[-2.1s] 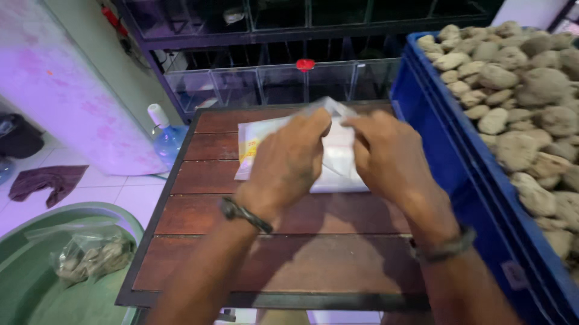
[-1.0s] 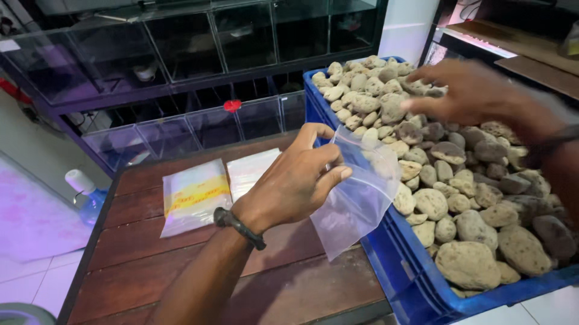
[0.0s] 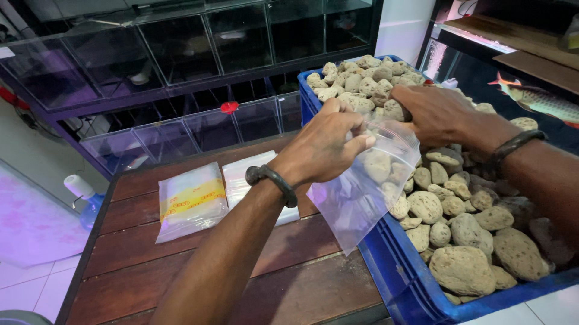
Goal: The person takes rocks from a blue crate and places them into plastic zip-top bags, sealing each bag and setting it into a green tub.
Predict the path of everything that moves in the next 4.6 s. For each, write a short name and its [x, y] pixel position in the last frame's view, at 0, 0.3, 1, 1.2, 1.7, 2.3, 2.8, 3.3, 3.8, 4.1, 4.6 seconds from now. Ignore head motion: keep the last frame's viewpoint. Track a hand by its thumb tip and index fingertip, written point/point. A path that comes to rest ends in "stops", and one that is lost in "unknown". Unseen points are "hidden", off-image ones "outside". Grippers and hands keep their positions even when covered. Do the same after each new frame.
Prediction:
clear zip-top bag: [364, 185] [364, 185] [365, 191] [368, 193] [366, 209] [354, 202] [350, 198] [360, 204] [363, 206] stops
handful of beige rocks: [398, 108] [399, 107] [414, 91] [441, 52] [375, 80] [371, 129] [341, 230] [344, 234] [346, 237] stops
handful of beige rocks: hidden hidden hidden hidden hidden hidden hidden [419, 151] [420, 154] [426, 141] [379, 143]
left hand: [369, 145]/[360, 144] [370, 147]/[361, 145] [376, 148]/[363, 154] [377, 148]/[361, 153] [369, 159]/[361, 165] [361, 162]/[353, 165] [352, 161]/[350, 166] [353, 156]/[347, 163] [358, 163]/[351, 170] [357, 163]/[352, 170] [362, 168]/[358, 170]
right hand: [385, 130]/[394, 105] [387, 127]/[399, 104] [400, 104]/[422, 92] [413, 50]/[426, 59] [355, 76]/[370, 94] [358, 138]/[375, 150] [383, 119]/[380, 143] [433, 165]/[430, 147] [431, 167]/[412, 140] [432, 156]/[427, 138] [385, 164]/[371, 153]

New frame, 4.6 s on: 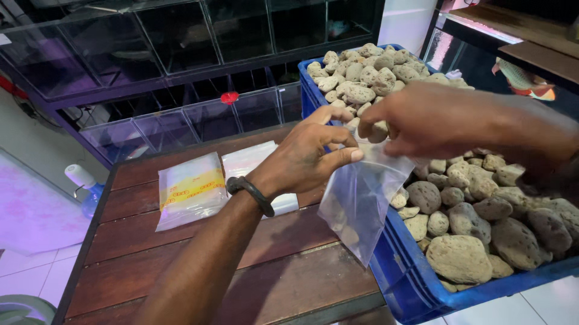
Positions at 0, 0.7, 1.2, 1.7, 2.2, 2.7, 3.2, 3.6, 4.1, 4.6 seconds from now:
clear zip-top bag: [361, 199] [357, 198] [351, 194] [353, 193] [353, 198] [347, 209] [334, 215] [315, 200] [269, 219] [273, 211]
handful of beige rocks: [377, 132] [368, 179] hidden hidden hidden hidden hidden hidden hidden hidden
handful of beige rocks: hidden hidden [398, 144] [393, 150] [365, 161] [359, 160] [338, 208] hidden hidden hidden
left hand: [360, 157]/[356, 159] [354, 158]/[350, 162] [349, 158]/[344, 163] [350, 159]/[347, 164] [352, 163]/[347, 165] [346, 178]/[346, 176] [336, 185]/[318, 186] [295, 174]/[293, 177] [251, 187]/[248, 190] [252, 191]/[250, 190]
right hand: [383, 153]/[370, 142] [368, 130]/[373, 152] [395, 174]/[384, 151] [396, 173]/[382, 159] [374, 164]/[353, 139] [358, 171]/[344, 162] [358, 196]/[361, 197] [354, 179]/[356, 185] [294, 199]/[290, 201] [218, 261]/[220, 262]

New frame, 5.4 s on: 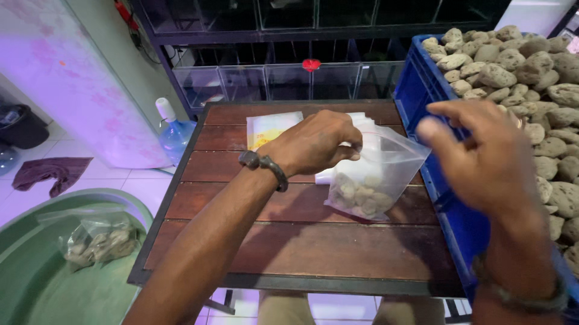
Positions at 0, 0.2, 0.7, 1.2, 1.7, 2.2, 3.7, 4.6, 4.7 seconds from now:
clear zip-top bag: [375, 175] [376, 180] [362, 182] [350, 178] [350, 177] [351, 172] [345, 176] stops
left hand: [354, 155]/[354, 154] [356, 160]/[365, 139] [340, 151]/[337, 137] [340, 175]/[338, 164] [342, 170]/[341, 170] [337, 155]/[340, 161] [342, 152]/[344, 157] [308, 153]/[309, 157] [281, 136]/[285, 139]
right hand: [424, 126]/[430, 109] [398, 178]/[407, 156] [396, 157]/[398, 161] [360, 187]/[360, 180] [357, 172]/[358, 170] [363, 168]/[362, 168] [357, 153]/[359, 153] [355, 156]/[354, 155] [359, 154]/[358, 151]

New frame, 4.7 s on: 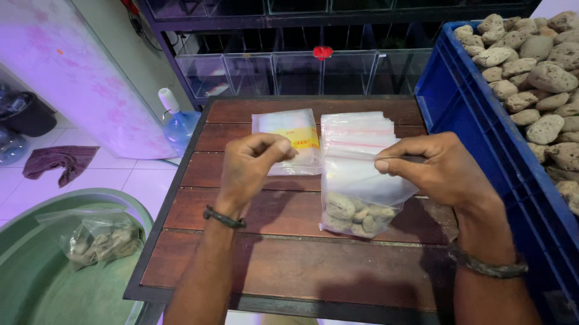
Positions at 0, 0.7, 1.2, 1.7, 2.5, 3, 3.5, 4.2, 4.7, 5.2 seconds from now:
clear zip-top bag: [364, 193] [365, 193] [366, 189] [347, 193] [48, 237] [116, 240] [143, 239] [136, 239] [127, 236] [127, 236]
left hand: [287, 144]/[292, 147] [368, 160]/[366, 161] [362, 155]/[360, 156] [295, 201]/[277, 175] [43, 286]/[74, 257] [119, 250]/[127, 252] [144, 248]/[144, 257] [141, 253]/[135, 263] [115, 210]/[124, 210] [325, 187]/[321, 188]
right hand: [378, 166]/[376, 162] [381, 167]/[380, 166] [422, 139]/[422, 128] [344, 163]/[355, 166] [23, 192]/[57, 194] [97, 220]/[113, 219] [138, 219]/[146, 219] [115, 217]/[129, 211] [213, 187]/[211, 183] [384, 167]/[393, 161]

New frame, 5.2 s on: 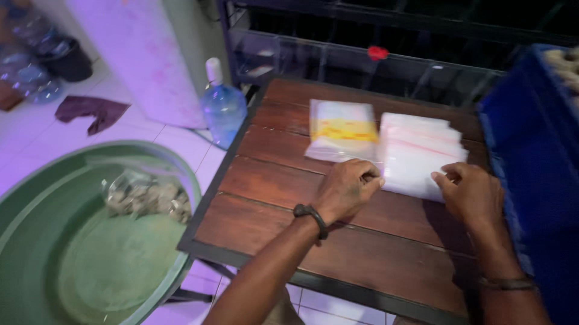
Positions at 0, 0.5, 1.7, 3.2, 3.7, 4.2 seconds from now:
clear zip-top bag: [418, 170] [415, 173] [419, 198] [371, 162] [372, 157] [366, 161]
left hand: [382, 182]/[376, 183] [405, 204]/[404, 186] [402, 194]/[395, 191] [420, 171]/[407, 165] [414, 171]/[414, 172] [419, 169]/[412, 174]
right hand: [435, 176]/[443, 171] [446, 169]/[462, 160] [443, 182]/[443, 169] [417, 176]/[415, 176] [417, 177]/[418, 172] [423, 175]/[419, 173]

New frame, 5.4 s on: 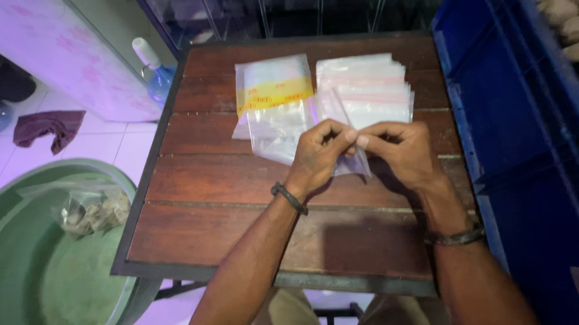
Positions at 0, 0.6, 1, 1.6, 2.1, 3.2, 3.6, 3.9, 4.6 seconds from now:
clear zip-top bag: [299, 134] [301, 136] [299, 138] [296, 142] [286, 148] [364, 132] [347, 89] [419, 160] [569, 213]
left hand: [357, 131]/[356, 137] [354, 134]/[354, 142] [352, 138]/[349, 143] [359, 148]/[348, 151] [350, 139]/[336, 152] [335, 143]/[328, 130] [344, 101]/[364, 99] [386, 198]/[375, 166] [554, 195]/[520, 182]
right hand: [354, 139]/[355, 134] [363, 136]/[363, 138] [353, 153]/[361, 132] [354, 144]/[355, 146] [351, 140]/[351, 142] [410, 94]/[412, 100] [375, 85]/[360, 80] [466, 131]/[444, 112] outside

